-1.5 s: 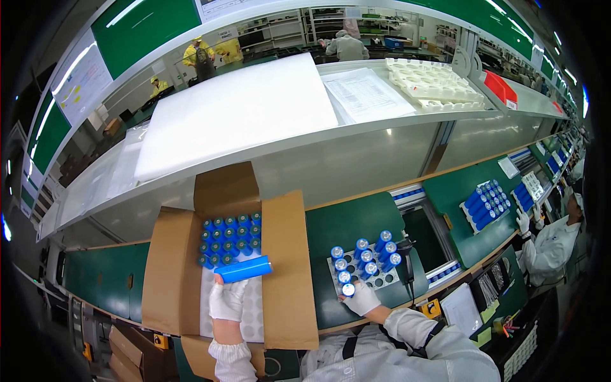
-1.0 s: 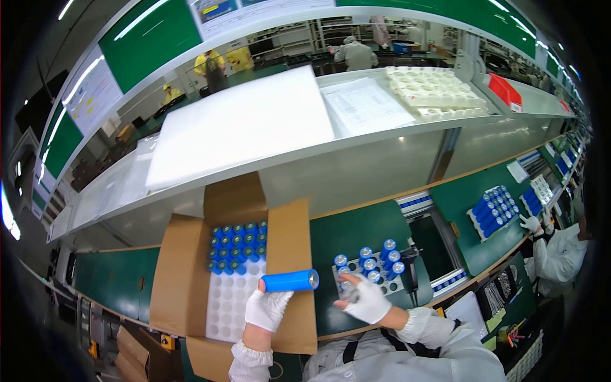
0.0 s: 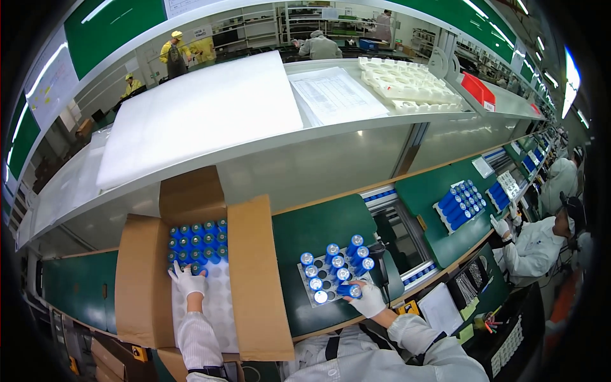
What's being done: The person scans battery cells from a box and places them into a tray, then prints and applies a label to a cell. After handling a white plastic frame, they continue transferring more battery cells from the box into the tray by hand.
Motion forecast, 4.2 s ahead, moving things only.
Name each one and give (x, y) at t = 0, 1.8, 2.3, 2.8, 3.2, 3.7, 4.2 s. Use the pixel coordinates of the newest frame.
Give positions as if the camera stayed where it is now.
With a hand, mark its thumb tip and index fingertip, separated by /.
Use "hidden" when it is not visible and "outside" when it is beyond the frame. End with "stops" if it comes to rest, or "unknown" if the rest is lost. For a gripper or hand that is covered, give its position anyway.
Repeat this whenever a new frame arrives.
blue battery cell: (196, 269) (281, 280) (336, 287) (375, 280) (374, 277) stops
left hand: (206, 275)/(191, 267) (244, 279)/(262, 271) (275, 302)/(266, 276) (192, 277)/(177, 264) (190, 276)/(176, 264) stops
right hand: (345, 299)/(351, 284) (284, 295)/(289, 263) (352, 277)/(348, 269) (368, 285)/(377, 274) (363, 280)/(378, 275) (361, 278)/(377, 276) (360, 279)/(375, 269)

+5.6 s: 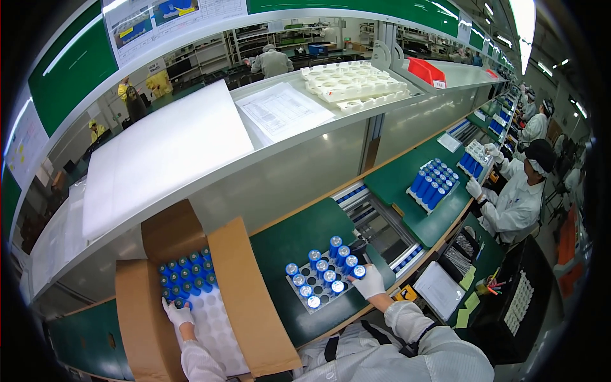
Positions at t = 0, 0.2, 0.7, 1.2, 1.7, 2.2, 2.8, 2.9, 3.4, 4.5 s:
blue battery cell: (180, 303) (173, 305) (163, 302) (251, 266) (284, 259) (283, 266) (292, 254) (295, 253) (301, 259) (301, 265)
black handheld barcode scanner: (360, 251) (360, 251) (361, 251) (335, 285) (337, 290) (331, 302) (350, 287) (352, 284) (353, 284) (346, 285)
left hand: (181, 305)/(161, 297) (177, 307)/(162, 299) (146, 303)/(154, 294) (227, 245)/(243, 255) (275, 245)/(278, 250) (280, 249)/(283, 252) (294, 250)/(282, 242) (300, 253)/(289, 244) (307, 261)/(294, 250) (308, 272)/(295, 260)
right hand: (349, 279)/(360, 269) (366, 272)/(373, 260) (365, 263)/(369, 249) (341, 298)/(339, 286) (339, 302)/(341, 288) (345, 305)/(339, 292) (349, 299)/(351, 285) (350, 298)/(352, 283) (350, 299)/(351, 284) (347, 301)/(347, 285)

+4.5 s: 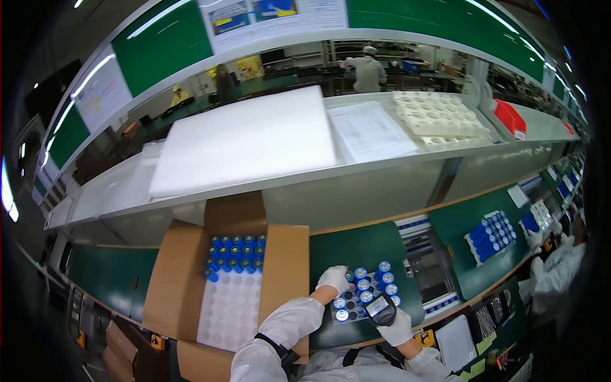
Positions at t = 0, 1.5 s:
black handheld barcode scanner: (381, 310) (353, 322)
left hand: (353, 286)/(346, 271) (200, 258)/(216, 260)
right hand: (375, 325)/(382, 311) (350, 339)/(352, 326)

